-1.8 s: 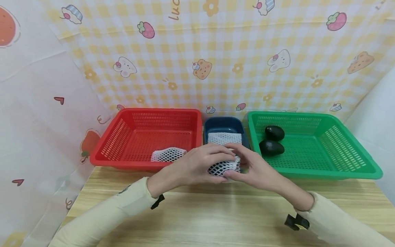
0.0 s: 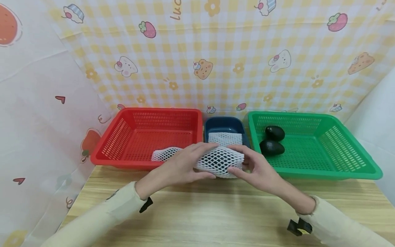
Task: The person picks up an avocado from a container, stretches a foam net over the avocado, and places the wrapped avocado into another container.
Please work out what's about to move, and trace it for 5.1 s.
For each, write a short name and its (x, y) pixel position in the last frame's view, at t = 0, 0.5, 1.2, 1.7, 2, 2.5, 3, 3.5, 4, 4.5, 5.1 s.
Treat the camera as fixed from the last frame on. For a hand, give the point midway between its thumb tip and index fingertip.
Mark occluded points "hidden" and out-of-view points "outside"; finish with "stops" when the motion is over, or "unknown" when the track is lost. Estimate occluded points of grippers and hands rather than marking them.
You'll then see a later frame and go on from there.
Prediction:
avocado in white foam net: (219, 162) (219, 162) (218, 167) (216, 168) (212, 164) (204, 157) (191, 152) (176, 147) (165, 143) (156, 141) (144, 140)
left hand: (214, 163) (214, 165) (214, 170) (211, 169) (207, 166) (199, 161) (186, 155) (171, 150) (161, 146) (151, 144) (138, 143)
right hand: (226, 160) (226, 161) (223, 168) (236, 167) (251, 161) (263, 173) stops

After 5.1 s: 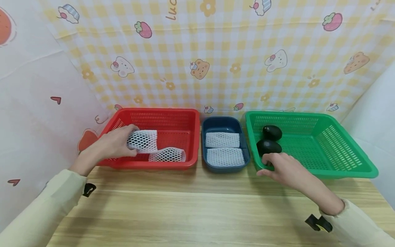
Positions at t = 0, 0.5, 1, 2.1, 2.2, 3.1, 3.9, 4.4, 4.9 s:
avocado in white foam net: (141, 141) (136, 146) (132, 154) (127, 154) stops
left hand: (135, 143) (131, 148) (127, 153) (204, 157) (211, 164) (214, 172) stops
right hand: (261, 173) (261, 173) (261, 173) (263, 173) (262, 174) (262, 174) (265, 176) (270, 158) (270, 147)

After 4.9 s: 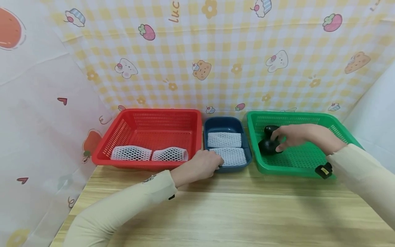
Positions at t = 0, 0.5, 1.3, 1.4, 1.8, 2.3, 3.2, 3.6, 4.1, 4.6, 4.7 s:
dark avocado: (270, 147) (270, 146) (270, 150) (270, 150) (271, 146) (269, 137) (250, 160) (241, 175) (236, 183) (235, 190) (235, 190)
right hand: (272, 146) (266, 144) (261, 149) (261, 149) (263, 148) (263, 140) (244, 162) (236, 178) (232, 186) (232, 193) (232, 193)

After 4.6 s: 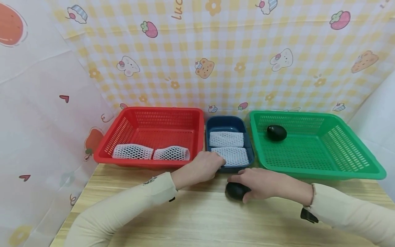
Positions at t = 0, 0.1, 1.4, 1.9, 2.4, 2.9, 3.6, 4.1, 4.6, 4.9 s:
white foam net sleeve: (230, 156) (230, 156) (238, 158) (239, 158) (236, 153) (238, 140) (223, 142) (215, 155) (206, 154) (204, 151)
left hand: (219, 171) (219, 171) (234, 157) (234, 156) (233, 154) (233, 141) (217, 145) (208, 157) (198, 154) (197, 151)
right hand: (234, 194) (234, 193) (233, 191) (234, 192) (234, 191) (234, 191) (233, 191) (232, 190) (231, 178) (228, 158)

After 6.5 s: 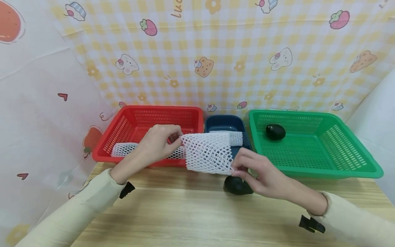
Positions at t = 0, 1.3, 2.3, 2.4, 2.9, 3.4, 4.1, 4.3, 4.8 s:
dark avocado: (238, 185) (238, 184) (237, 185) (237, 185) (241, 180) (250, 166) (249, 160) (245, 160) (239, 158)
white foam net sleeve: (209, 152) (210, 149) (210, 154) (210, 155) (206, 158) (206, 156) (209, 157) (210, 155) (216, 157)
left hand: (180, 142) (183, 148) (184, 152) (183, 152) (181, 152) (181, 151) (185, 152) (187, 152) (192, 154)
right hand: (232, 175) (234, 183) (232, 187) (232, 187) (236, 183) (245, 167) (244, 157) (240, 156) (234, 159)

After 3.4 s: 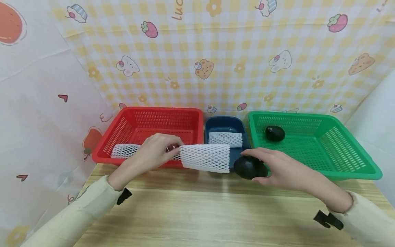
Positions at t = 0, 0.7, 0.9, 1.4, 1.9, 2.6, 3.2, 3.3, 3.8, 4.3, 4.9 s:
dark avocado: (250, 167) (249, 161) (244, 161) (239, 160) (239, 160) (237, 158) (234, 156) (233, 156) (228, 156) (225, 156) (222, 157)
white foam net sleeve: (206, 157) (209, 158) (210, 156) (216, 158) stops
left hand: (181, 152) (185, 153) (187, 153) (192, 156) (201, 154) (230, 159) (226, 157) (226, 157) (227, 158) (228, 159) (229, 161)
right hand: (245, 168) (244, 158) (240, 157) (234, 160) (234, 161) (234, 154) (241, 159) (240, 159) (237, 161) (234, 162) (232, 161)

